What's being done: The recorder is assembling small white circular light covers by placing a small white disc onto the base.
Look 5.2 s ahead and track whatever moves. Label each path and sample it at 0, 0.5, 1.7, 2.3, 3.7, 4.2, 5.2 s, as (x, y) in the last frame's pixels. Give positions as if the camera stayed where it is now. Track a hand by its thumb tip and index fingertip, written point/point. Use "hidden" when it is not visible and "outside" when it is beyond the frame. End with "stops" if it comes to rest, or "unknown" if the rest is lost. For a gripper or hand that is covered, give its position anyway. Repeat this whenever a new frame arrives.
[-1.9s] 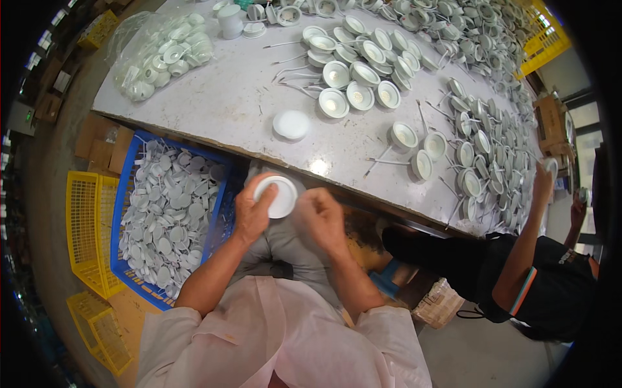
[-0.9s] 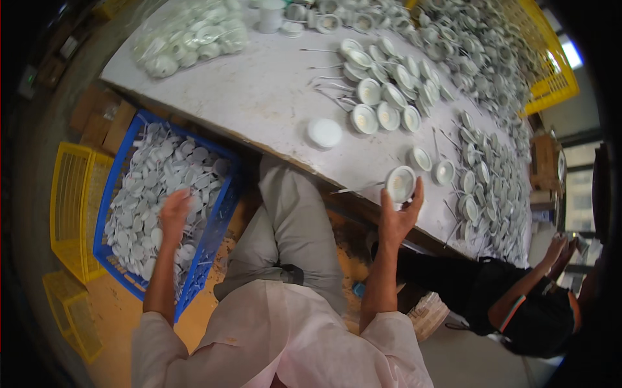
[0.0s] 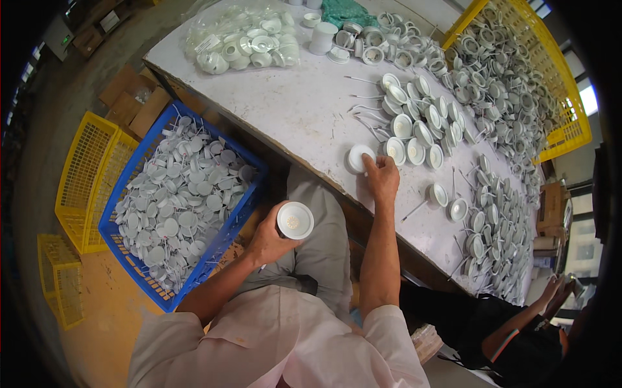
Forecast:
white round light housing: (294, 220) (301, 220) (321, 206) (323, 210) (161, 206) hidden hidden
white round light housing: hidden hidden hidden hidden (431, 221) (338, 211) (304, 219)
small white disc: (362, 157) (362, 160) (365, 191) (322, 209) (160, 206) hidden hidden
left hand: (301, 240)/(290, 204) (305, 240)/(295, 204) (322, 227)/(316, 187) (322, 232)/(321, 190) (160, 208)/(154, 201) (330, 236)/(330, 193) (313, 240)/(299, 201)
right hand: (364, 158)/(376, 163) (371, 161)/(372, 161) (373, 193)/(371, 198) (329, 210)/(337, 209) (422, 220)/(445, 220) (326, 228)/(358, 194) (371, 159)/(372, 168)

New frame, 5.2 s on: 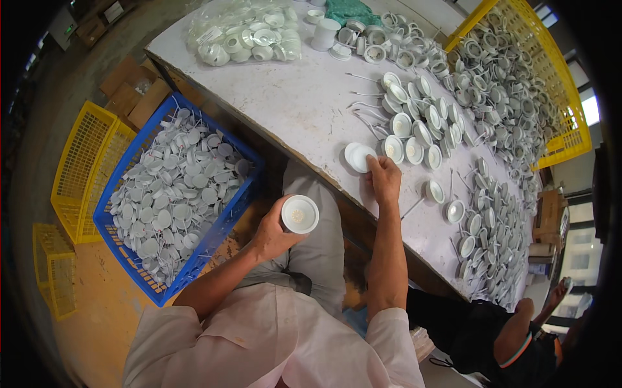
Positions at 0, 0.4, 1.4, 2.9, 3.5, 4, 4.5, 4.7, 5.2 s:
white round light housing: (299, 214) (299, 214) (312, 199) (238, 192) (145, 203) hidden hidden hidden hidden
white round light housing: (434, 192) (434, 192) (434, 192) (434, 192) (427, 195) (314, 199) (290, 203) (292, 204) (304, 195)
small white disc: (363, 158) (365, 156) (327, 201) (238, 192) (145, 203) hidden hidden hidden hidden
small white disc: hidden hidden hidden hidden hidden hidden (359, 154) (365, 159) (344, 193)
left hand: (307, 236)/(294, 196) (306, 234)/(294, 196) (318, 221)/(310, 180) (236, 184)/(238, 182) (151, 207)/(139, 200) (318, 220)/(312, 178) (298, 221)/(290, 189) (297, 222)/(290, 190) (314, 214)/(302, 178)
right hand: (369, 156)/(370, 165) (373, 155)/(375, 160) (338, 215)/(337, 207) (419, 201)/(438, 196) (416, 198)/(440, 194) (308, 219)/(329, 182) (361, 158)/(376, 161) (371, 159)/(374, 167) (354, 191)/(347, 194)

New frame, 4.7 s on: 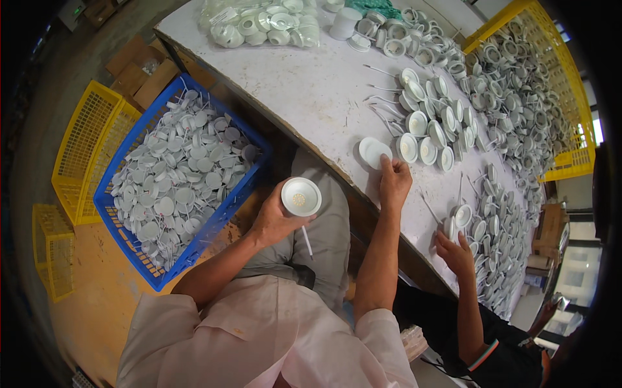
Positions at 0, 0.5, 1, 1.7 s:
white round light housing: (301, 197) (316, 189) (322, 198) (316, 203)
small white disc: (378, 155) (356, 189) (320, 197) (314, 202)
left hand: (305, 216)/(300, 182) (323, 209)/(313, 170) (322, 219)/(321, 176) (316, 212)/(317, 185)
right hand: (384, 156)/(387, 165) (365, 188)/(359, 190) (328, 197)/(335, 197) (323, 203)/(331, 208)

